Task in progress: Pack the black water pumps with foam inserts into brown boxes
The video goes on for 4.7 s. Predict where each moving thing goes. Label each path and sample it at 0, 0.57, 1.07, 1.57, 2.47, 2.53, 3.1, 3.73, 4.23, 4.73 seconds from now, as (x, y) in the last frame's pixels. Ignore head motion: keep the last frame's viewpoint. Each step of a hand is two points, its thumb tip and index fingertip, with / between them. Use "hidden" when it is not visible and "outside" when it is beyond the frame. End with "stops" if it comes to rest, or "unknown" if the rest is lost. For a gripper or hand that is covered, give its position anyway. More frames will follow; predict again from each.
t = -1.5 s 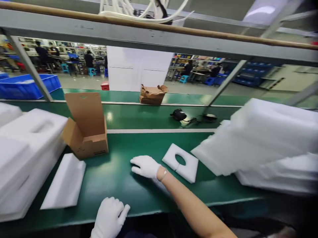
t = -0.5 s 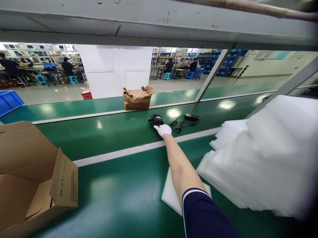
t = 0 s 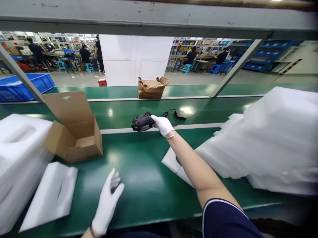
black water pump with cable: (144, 122) (103, 215) (100, 213) (84, 231) (101, 204) (102, 202) (102, 205) (90, 206) (90, 200) (95, 202)
white foam insert with round hole: (175, 164) (175, 164) (180, 161) (145, 150) (125, 190) (125, 189) (125, 192) (120, 185) (119, 187) (120, 190)
white grooved foam insert: (52, 194) (52, 194) (52, 194) (52, 194) (52, 194) (52, 194) (52, 194) (52, 194) (84, 203) (91, 201)
black power adapter with cord: (180, 115) (149, 156) (149, 156) (149, 156) (149, 156) (152, 156) (167, 156) (171, 162) stops
right hand: (150, 115)/(150, 122) outside/(130, 230) (164, 184)/(163, 179) (134, 181)/(142, 162) (127, 163)/(130, 163) (134, 151)/(141, 144) (159, 157)/(162, 150) (95, 213)/(102, 205) (92, 216)/(98, 207) (94, 224)/(101, 212)

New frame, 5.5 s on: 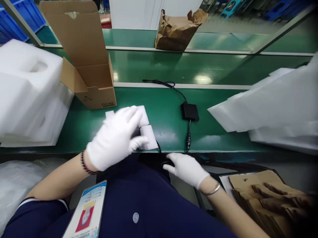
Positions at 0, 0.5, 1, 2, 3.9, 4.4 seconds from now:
black water pump with cable: (135, 132) (134, 133) (133, 133) (134, 134) (131, 134) (131, 117)
white foam insert with round hole: (145, 129) (149, 132) (151, 139) (149, 125) (146, 129) (146, 114)
white grooved foam insert: (110, 118) (112, 123) (117, 137) (117, 136) (116, 135) (116, 116)
black power adapter with cord: (190, 112) (185, 118) (184, 116) hidden hidden hidden
left hand: (141, 134)/(138, 118) (156, 144)/(144, 123) (145, 88)/(138, 111) (137, 113)/(142, 109) unknown
right hand: (165, 162)/(170, 157) (216, 112)/(175, 122) (131, 113)/(133, 119) (143, 148)/(148, 149) (145, 128)/(145, 120) unknown

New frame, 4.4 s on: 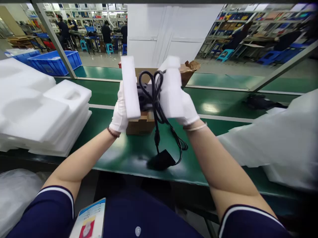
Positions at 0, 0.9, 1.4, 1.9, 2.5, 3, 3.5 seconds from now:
black water pump with cable: (137, 139) (139, 112) (139, 112) (139, 112) (139, 112) hidden hidden
white foam insert with round hole: (149, 137) (151, 108) (150, 111) (150, 111) (150, 111) (150, 111) hidden
white grooved foam insert: (124, 136) (130, 105) (132, 111) stops
black power adapter with cord: hidden (152, 147) (149, 147) (145, 158) (162, 129) (144, 109) (145, 116)

